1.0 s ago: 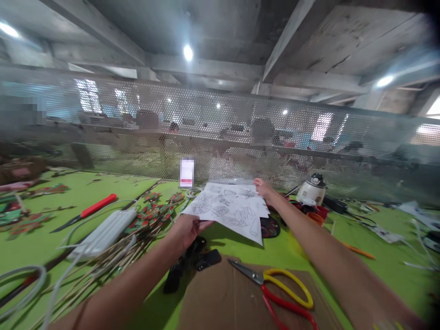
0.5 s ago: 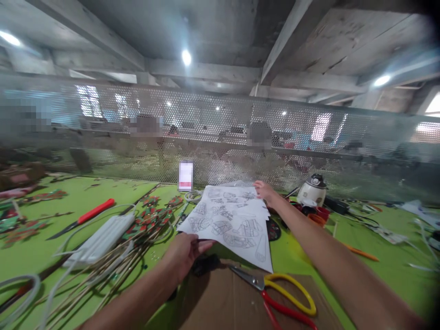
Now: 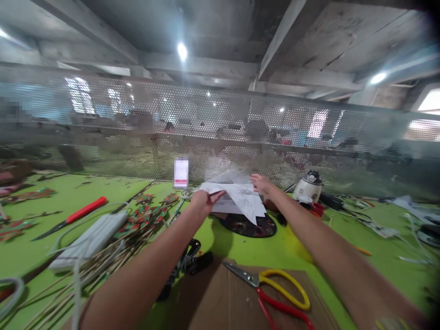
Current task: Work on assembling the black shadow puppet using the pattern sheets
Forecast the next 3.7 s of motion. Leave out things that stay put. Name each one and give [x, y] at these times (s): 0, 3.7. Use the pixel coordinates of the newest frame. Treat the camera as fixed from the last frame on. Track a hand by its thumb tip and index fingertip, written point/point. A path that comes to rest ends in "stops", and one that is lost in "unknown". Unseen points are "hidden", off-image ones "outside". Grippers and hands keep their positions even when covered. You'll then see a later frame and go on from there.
white printed pattern sheet: [237, 198] outside
stack of white pattern sheets: [253, 200] [229, 220]
left hand: [211, 197]/[208, 186] [188, 275]/[202, 259]
right hand: [248, 177]/[248, 177] outside

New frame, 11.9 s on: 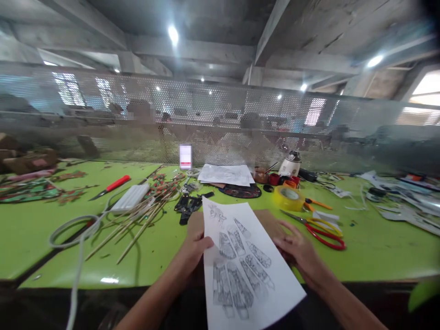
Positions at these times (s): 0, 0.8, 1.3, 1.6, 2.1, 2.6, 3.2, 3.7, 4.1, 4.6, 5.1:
white printed pattern sheet: [241, 263] [229, 244] [236, 242] [241, 247] [238, 246] [238, 246] [237, 242] [237, 247] [240, 249] stops
brown cardboard sheet: [265, 229] [187, 255] stops
left hand: [216, 246]/[223, 239] [225, 209]/[236, 208] [230, 216]/[235, 214] [231, 218]/[236, 214] [230, 216]/[232, 218] [231, 216]/[233, 218] [233, 220]/[234, 220] [236, 222]/[234, 223] [236, 222]/[235, 223] [225, 208]/[229, 208] [184, 202]/[180, 203]
right hand: [274, 238]/[277, 221] [244, 297]/[236, 281] unknown

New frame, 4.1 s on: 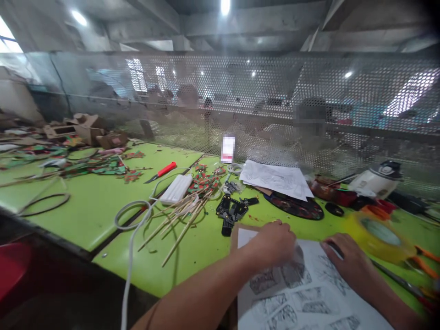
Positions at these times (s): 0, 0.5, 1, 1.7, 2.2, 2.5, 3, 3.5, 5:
black jointed shadow puppet: [232, 211] [232, 211] [237, 209] [234, 197] [238, 199] [239, 198] [244, 199] [251, 199] [213, 178]
grey shadow puppet: [231, 187] [231, 187] [231, 187] [231, 171] [238, 171] [236, 172] [235, 167] [235, 167] [189, 162]
left hand: [291, 247]/[287, 247] [277, 226]/[281, 226] [226, 202]/[221, 201] [224, 188]/[218, 193] [231, 188]/[226, 192] [232, 187]/[229, 190] [238, 186]/[231, 190] [241, 189]/[240, 199] [207, 177]/[205, 177]
right hand: [322, 244]/[325, 246] [319, 244]/[321, 243] [320, 243]/[323, 244] [320, 244]/[323, 244] [320, 244]/[322, 244] [317, 235]/[315, 235] [247, 214]/[254, 226] [267, 214]/[276, 225] [240, 206]/[238, 203]

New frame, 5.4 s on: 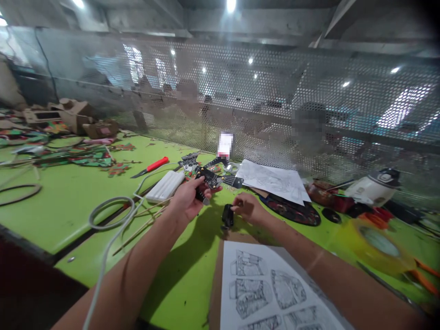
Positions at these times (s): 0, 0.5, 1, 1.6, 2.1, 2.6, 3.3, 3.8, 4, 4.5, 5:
black jointed shadow puppet: [210, 180] [216, 182] [231, 185] [197, 158] [180, 163] [191, 166] [193, 169] [187, 167] stops
grey shadow puppet: [189, 163] [193, 167] [201, 163] [148, 157] [138, 165] stops
left hand: [205, 180]/[204, 180] [210, 183]/[210, 182] [227, 187]/[225, 184] [194, 161]/[200, 159] [176, 162]/[184, 159] [187, 166]/[193, 165] [192, 170]/[197, 166] [185, 168]/[190, 164] [184, 167]/[187, 163] stops
right hand: [233, 209]/[234, 210] [235, 204]/[237, 201] [238, 195]/[239, 198] [236, 169]/[234, 177] [238, 193]/[236, 190] [234, 194]/[238, 192] [249, 188]/[250, 182] [254, 175]/[255, 175] [253, 176]/[254, 177] [215, 175]/[213, 172] [216, 165]/[214, 166]

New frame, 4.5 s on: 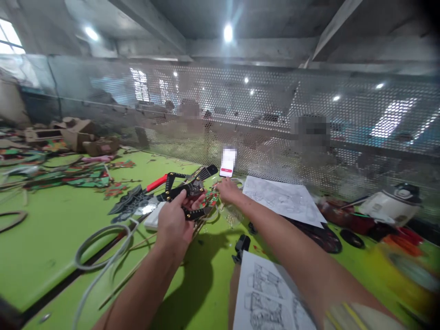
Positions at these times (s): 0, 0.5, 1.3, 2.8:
white printed pattern sheet: [278, 307] [278, 307] [278, 307] outside
black jointed shadow puppet: [191, 190] [191, 190] [191, 189] [221, 207]
left hand: [187, 192]/[191, 187] [188, 192]/[193, 188] [186, 191]/[192, 187] [220, 204]/[225, 203]
right hand: [220, 192]/[218, 189] [221, 181]/[219, 182] [225, 169]/[221, 170] [297, 296]/[282, 276]

